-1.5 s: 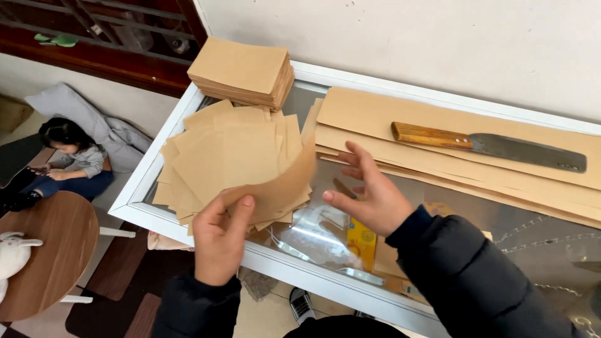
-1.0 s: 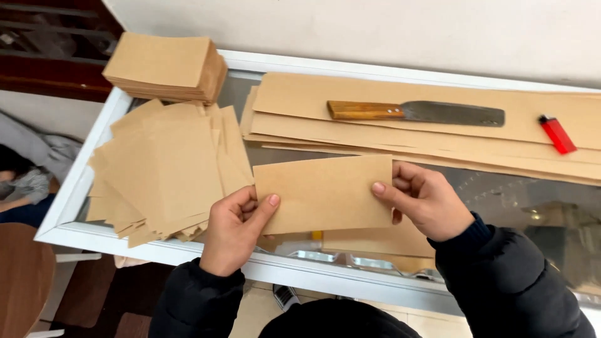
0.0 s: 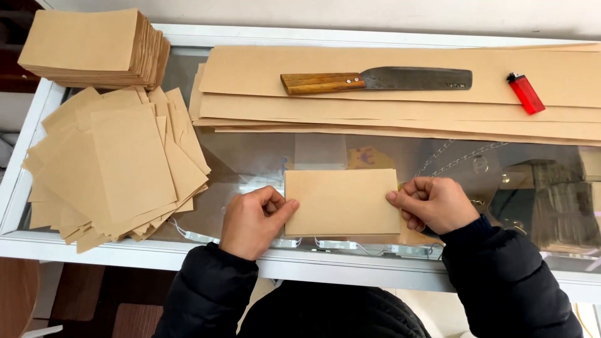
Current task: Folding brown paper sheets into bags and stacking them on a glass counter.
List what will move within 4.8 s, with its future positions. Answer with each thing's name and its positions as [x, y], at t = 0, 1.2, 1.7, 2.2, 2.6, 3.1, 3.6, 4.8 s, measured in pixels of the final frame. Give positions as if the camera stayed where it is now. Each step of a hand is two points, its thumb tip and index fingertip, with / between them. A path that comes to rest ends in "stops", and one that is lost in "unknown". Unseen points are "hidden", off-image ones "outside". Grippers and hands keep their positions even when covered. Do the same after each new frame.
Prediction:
brown paper sheet: [342, 202] [315, 204] [315, 204] [315, 204] [315, 204] [315, 204] hidden hidden
brown paper sheet: [133, 163] [133, 163] [133, 163] [111, 162] [128, 168] [280, 176] [339, 199] [337, 200]
left hand: [292, 203]/[283, 211] [199, 197]/[195, 198] [138, 209]/[118, 180] [126, 203]/[122, 186] [102, 207]/[108, 198] [222, 186]/[222, 203] [291, 200]/[282, 205] [290, 201]/[276, 202]
right hand: [388, 201]/[397, 208] [342, 172]/[348, 170] [166, 245]/[146, 215] [170, 245]/[162, 222] [216, 178]/[230, 128] [341, 170]/[337, 171] [390, 201]/[397, 210] [388, 195]/[407, 210]

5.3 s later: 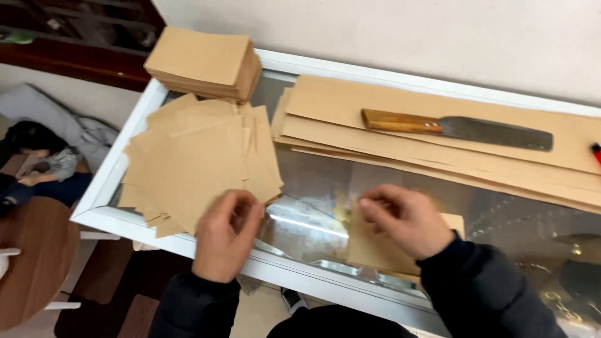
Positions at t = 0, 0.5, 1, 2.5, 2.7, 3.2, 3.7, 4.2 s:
brown paper sheet: [186, 175] [186, 175] [220, 186] [411, 240] [413, 239] [411, 239] [396, 240] [396, 240]
brown paper sheet: hidden hidden [206, 166] [206, 166] [206, 166] [206, 166] [206, 166] [197, 177]
left hand: [262, 210]/[259, 206] [215, 208]/[198, 183] [191, 196]/[204, 179] [357, 234]/[342, 239] [356, 234]/[342, 241] [357, 234]/[339, 241] [262, 209]/[253, 213] [234, 223]/[214, 191]
right hand: [364, 205]/[362, 205] [240, 231]/[237, 209] [265, 183]/[287, 153] [448, 245]/[461, 257] [446, 244]/[461, 257] [445, 243]/[472, 248] [372, 213]/[375, 204] [250, 191]/[234, 159]

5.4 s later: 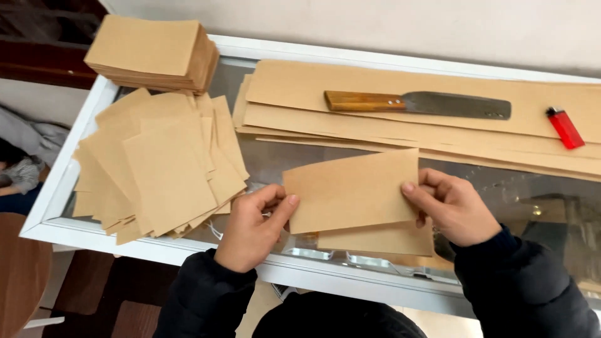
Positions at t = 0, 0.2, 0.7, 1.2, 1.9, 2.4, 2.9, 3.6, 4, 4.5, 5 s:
brown paper sheet: [351, 192] [379, 209] [384, 221] [387, 219] [353, 216] [353, 216] [353, 216] [353, 216] hidden hidden hidden
brown paper sheet: [169, 178] [169, 178] [169, 178] [169, 178] [169, 178] [158, 176] [140, 159] [293, 172] [379, 210] [377, 220] [378, 219]
left hand: [290, 199]/[292, 208] [319, 209]/[312, 213] [326, 219]/[316, 224] [329, 221]/[317, 226] [271, 211]/[259, 221] [193, 222]/[170, 189] [127, 207]/[136, 196] [229, 186]/[235, 196] [323, 206]/[313, 213] [329, 216]/[317, 223] [332, 219]/[317, 226]
right hand: [405, 187]/[405, 194] [428, 214]/[431, 221] [423, 229]/[433, 240] [422, 227]/[436, 238] [395, 185]/[400, 185] [206, 174]/[186, 151] [202, 177]/[197, 127] [348, 161]/[351, 169] [429, 213]/[435, 221] [423, 226]/[436, 237] [420, 225]/[436, 236]

